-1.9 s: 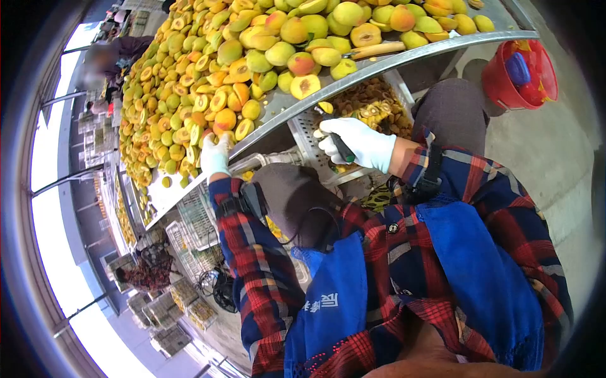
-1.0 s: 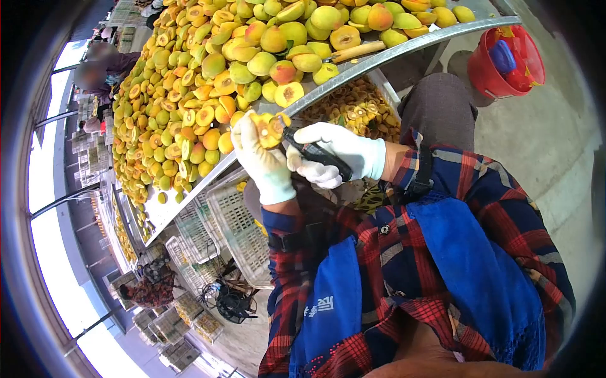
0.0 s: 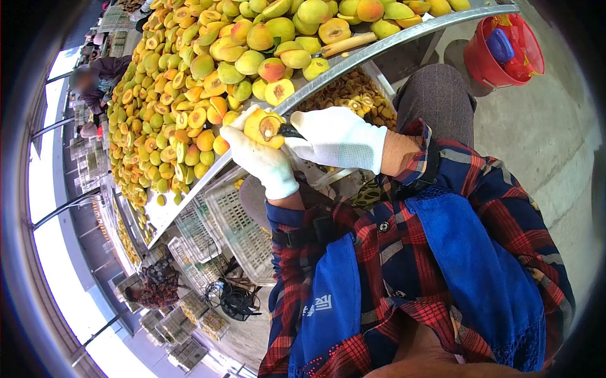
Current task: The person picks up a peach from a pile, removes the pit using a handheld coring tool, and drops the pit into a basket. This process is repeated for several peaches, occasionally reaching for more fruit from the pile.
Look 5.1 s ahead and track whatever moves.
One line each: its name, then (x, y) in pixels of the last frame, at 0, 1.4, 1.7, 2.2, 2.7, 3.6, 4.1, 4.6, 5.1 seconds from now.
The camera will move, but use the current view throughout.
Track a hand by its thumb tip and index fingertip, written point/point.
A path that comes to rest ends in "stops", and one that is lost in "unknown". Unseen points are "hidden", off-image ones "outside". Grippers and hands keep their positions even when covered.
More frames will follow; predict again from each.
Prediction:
black-handled coring tool: (290, 131) (324, 156) (306, 146) (269, 144) (277, 149) (302, 171) (286, 170) (290, 152) (297, 158)
yellow peach half: hidden (234, 131) (232, 121) (235, 147) (259, 145) (268, 167) (254, 159) (212, 181) (228, 170)
left hand: (232, 126)/(250, 115) (198, 165)/(198, 168) (248, 117)/(225, 124) (203, 150)/(225, 118) (225, 140)/(247, 124) (235, 144)/(268, 137) (225, 149)/(254, 127) (185, 176)/(207, 158) (199, 164)/(221, 145)
right hand: (292, 149)/(303, 131) (301, 135)/(299, 155) (291, 144)/(294, 155) (278, 164)/(269, 149) (278, 163)/(290, 155) (282, 172)/(303, 195) (279, 181)/(289, 176) (283, 162)/(287, 169) (306, 167)/(317, 154)

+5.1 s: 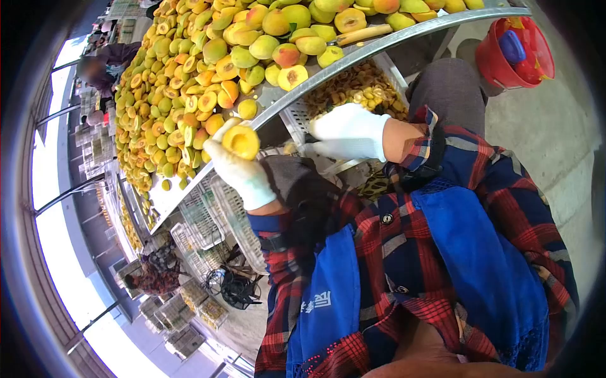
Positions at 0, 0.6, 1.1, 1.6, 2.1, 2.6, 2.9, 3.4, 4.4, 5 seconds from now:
black-handled coring tool: (309, 140) (309, 126) (281, 124) (290, 128) (295, 136) (298, 145) (311, 151) (316, 123) (289, 122) (305, 128)
red-blushed peach half: (230, 123) (230, 121) (249, 122) (266, 129) (266, 120) (270, 119) (244, 131) hidden hidden hidden
small yellow peach half: (247, 109) (247, 109) (247, 109) (247, 109) (247, 109) (247, 109) (247, 109) (247, 109) (265, 115) (282, 129)
left hand: (208, 141)/(231, 123) (234, 116)/(222, 116) (220, 127)/(238, 98) (230, 126)/(259, 105) (246, 125)/(243, 108) (231, 121)/(263, 100) (209, 140)/(235, 115) (233, 118)/(222, 119) (233, 115)/(258, 93) (256, 100)/(292, 115)
right hand: (317, 149)/(328, 137) (315, 136)/(320, 124) (284, 140)/(287, 119) (296, 139)/(299, 123) (287, 133)/(302, 157) (291, 152)/(302, 173) (316, 161)/(324, 148) (317, 134)/(327, 122) (289, 141)/(293, 125) (309, 138)/(319, 131)

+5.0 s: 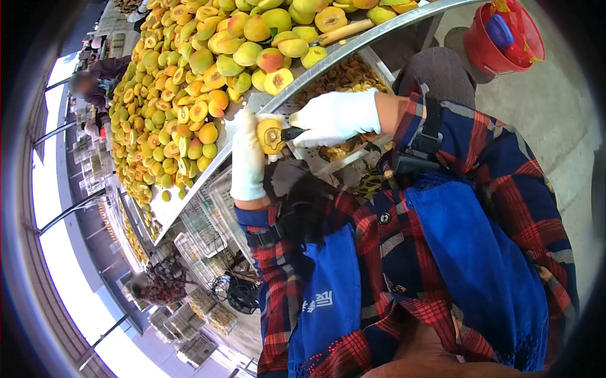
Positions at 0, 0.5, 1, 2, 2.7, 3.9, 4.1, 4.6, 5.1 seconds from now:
black-handled coring tool: (293, 133) (309, 150) (296, 159) (314, 112) (283, 125) (288, 141) (302, 145) (299, 158) (338, 137)
small yellow peach half: (270, 136) (269, 140) (249, 132) hidden hidden hidden hidden hidden hidden
yellow peach half with reddish center: (278, 81) (278, 81) (278, 81) (268, 82) (262, 120) (265, 129) (270, 135) (258, 131) (301, 145)
left hand: (242, 110)/(279, 122) (232, 124)/(273, 120) (217, 132)/(245, 116) (274, 77)/(257, 78) (242, 118)/(249, 110) (243, 128)/(251, 119) (238, 125)/(258, 116) (221, 135)/(247, 117) (208, 189)/(209, 185)
right hand: (297, 143)/(307, 136) (291, 158)/(314, 176) (300, 172)/(297, 156) (317, 122)/(326, 113) (283, 139)/(295, 128) (283, 150)/(303, 168) (289, 146)/(311, 166) (293, 167)/(312, 181) (316, 127)/(320, 142)

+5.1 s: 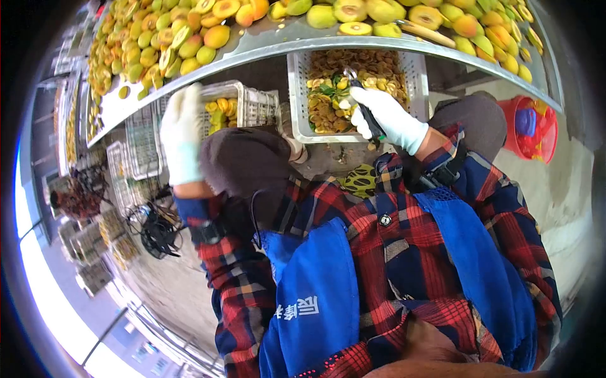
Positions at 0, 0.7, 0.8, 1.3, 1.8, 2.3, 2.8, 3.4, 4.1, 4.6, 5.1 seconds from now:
black-handled coring tool: (367, 113) (354, 109) (352, 106) (347, 101) (350, 86) (340, 93) (342, 90) (357, 78) (329, 93) (325, 96) (330, 102)
yellow peach half with reddish center: (309, 100) (308, 122) (308, 122) hidden hidden hidden hidden hidden hidden hidden hidden
yellow-green peach half: hidden hidden hidden hidden hidden hidden hidden (178, 52) (297, 75) (302, 77) (305, 84)
left hand: (193, 90)/(193, 88) (299, 118)/(299, 119) (304, 120)/(303, 119) (309, 115)/(305, 116) (240, 96)/(237, 96) (142, 87)/(141, 92) (181, 37)/(162, 48) (193, 47)/(187, 38) (265, 61)/(295, 45) (271, 56)/(297, 49) (277, 53)/(302, 58)
right hand: (354, 91)/(344, 107) (345, 93)/(341, 106) (345, 93)/(339, 107) (340, 86)/(336, 99) (337, 81)/(333, 88) (336, 107)/(336, 92) (340, 104)/(343, 89) (352, 92)/(353, 71) (325, 112)/(337, 112) (320, 115)/(327, 109) (322, 119)/(335, 133)

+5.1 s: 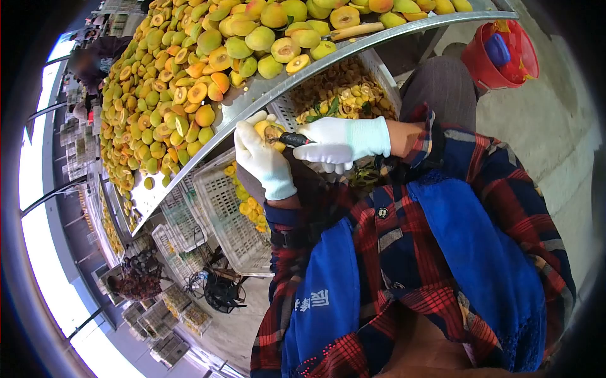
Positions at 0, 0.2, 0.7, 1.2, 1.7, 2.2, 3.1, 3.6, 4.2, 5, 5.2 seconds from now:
black-handled coring tool: (294, 140) (294, 142) (295, 145) (294, 147) (294, 148) (294, 150) (333, 150) (310, 129) (282, 130) (288, 139) (285, 136)
yellow-green peach half: (271, 135) (270, 134) (272, 133) (273, 133) (274, 134) (273, 138) (207, 169) hidden hidden hidden hidden
golden peach half: hidden hidden hidden hidden hidden hidden hidden hidden (229, 128) (262, 131) (260, 125)
left hand: (238, 124)/(260, 116) (241, 127)/(259, 116) (241, 131)/(259, 120) (238, 129)/(262, 117) (244, 125)/(275, 116) (237, 122)/(267, 113) (182, 163)/(195, 155) (216, 125)/(195, 133) (198, 129)/(220, 105) (235, 121)/(254, 113) (239, 119)/(250, 106)
right hand: (293, 156)/(312, 161) (291, 156)/(308, 168) (294, 159)/(310, 169) (293, 163)/(308, 173) (292, 163)/(309, 174) (292, 166)/(310, 178) (312, 129)/(310, 146) (297, 129)/(296, 142) (281, 146)/(294, 135) (288, 154)/(307, 166) (282, 145)/(298, 164)

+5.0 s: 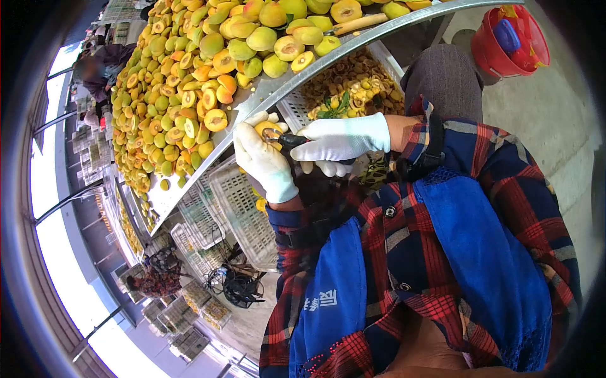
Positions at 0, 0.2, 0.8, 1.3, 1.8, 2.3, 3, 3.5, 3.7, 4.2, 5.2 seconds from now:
black-handled coring tool: (294, 142) (292, 138) (306, 150) (328, 148) (319, 135) (289, 117) (298, 130) (297, 126) (298, 130) (312, 144) (318, 129)
golden peach half: (269, 134) (266, 128) (270, 133) (245, 135) hidden hidden hidden hidden hidden hidden hidden
orange peach half: (216, 120) (216, 120) (216, 120) (216, 120) (215, 119) (227, 108) (264, 121) (272, 115) (274, 121) (275, 125) hidden
left hand: (240, 127)/(260, 116) (244, 125)/(255, 110) (234, 125)/(264, 115) (212, 134)/(236, 118) (218, 114)/(201, 116) (217, 104)/(223, 92) (229, 123)/(248, 104) (257, 111)/(253, 106) (248, 117)/(260, 110) (242, 121)/(263, 109) (183, 137)/(185, 152)
right hand: (295, 157)/(316, 168) (289, 149)/(306, 166) (294, 157)/(313, 180) (304, 131)/(308, 155) (301, 124)/(301, 147) (286, 131)/(298, 140) (291, 137)/(303, 160) (291, 131)/(308, 154) (295, 139)/(316, 153) (297, 148)/(316, 172) (304, 120)/(304, 137)

